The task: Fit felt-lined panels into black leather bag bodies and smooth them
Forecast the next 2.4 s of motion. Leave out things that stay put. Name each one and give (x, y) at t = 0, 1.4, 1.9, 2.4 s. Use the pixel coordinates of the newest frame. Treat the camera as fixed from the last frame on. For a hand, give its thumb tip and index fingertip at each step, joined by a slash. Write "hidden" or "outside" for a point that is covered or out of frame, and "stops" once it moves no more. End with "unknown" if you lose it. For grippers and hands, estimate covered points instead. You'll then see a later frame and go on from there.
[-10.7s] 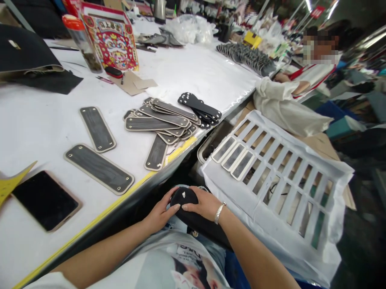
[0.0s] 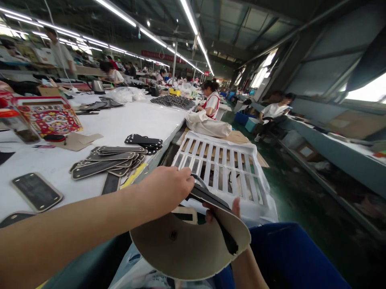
black leather bag body: (193, 233) (166, 220) stops
right hand: (235, 198)/(212, 206) (182, 209)/(182, 213) (199, 205)/(193, 215) unknown

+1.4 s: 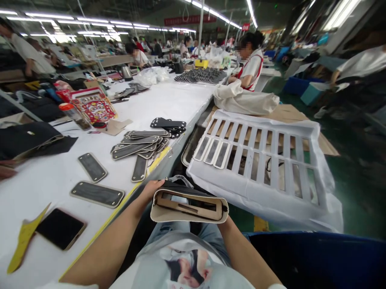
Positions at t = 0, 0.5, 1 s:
right hand: (205, 198)/(205, 202) (225, 197)/(218, 206) unknown

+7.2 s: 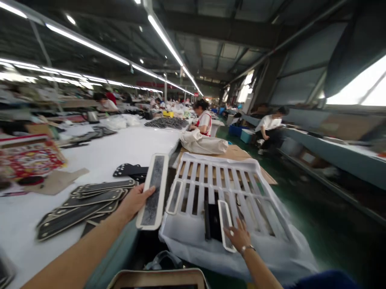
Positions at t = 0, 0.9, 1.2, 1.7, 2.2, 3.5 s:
black leather bag body: (158, 280) (158, 280) (158, 280) (158, 280) (158, 280) outside
cream-edged felt panel with black lining: (153, 191) (188, 211) (155, 254) (156, 249) (154, 277) outside
left hand: (154, 189)/(155, 188) (139, 280)/(147, 249) outside/(126, 249) (133, 279)/(132, 275) (113, 287)/(112, 262) outside
right hand: (222, 227)/(225, 228) (184, 228)/(187, 208) (175, 266)/(175, 222) (173, 268)/(178, 224) outside/(167, 247) outside/(135, 284)

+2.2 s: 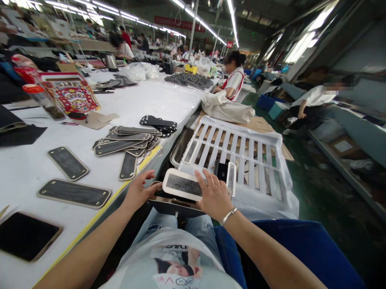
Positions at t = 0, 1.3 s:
black leather bag body: (176, 207) (184, 207)
cream-edged felt panel with black lining: (186, 185) (177, 197)
left hand: (160, 184)/(156, 173) (150, 203)/(154, 206)
right hand: (201, 196)/(196, 171) (174, 210)/(170, 189)

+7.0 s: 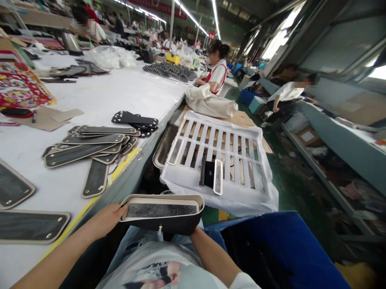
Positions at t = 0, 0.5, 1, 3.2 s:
black leather bag body: (163, 218) (159, 217) (167, 217) (135, 201)
cream-edged felt panel with black lining: (162, 210) (154, 213) (165, 211) (133, 206)
left hand: (127, 204)/(124, 214) (193, 230)/(191, 226) (131, 203)/(122, 199) (125, 201)/(121, 209)

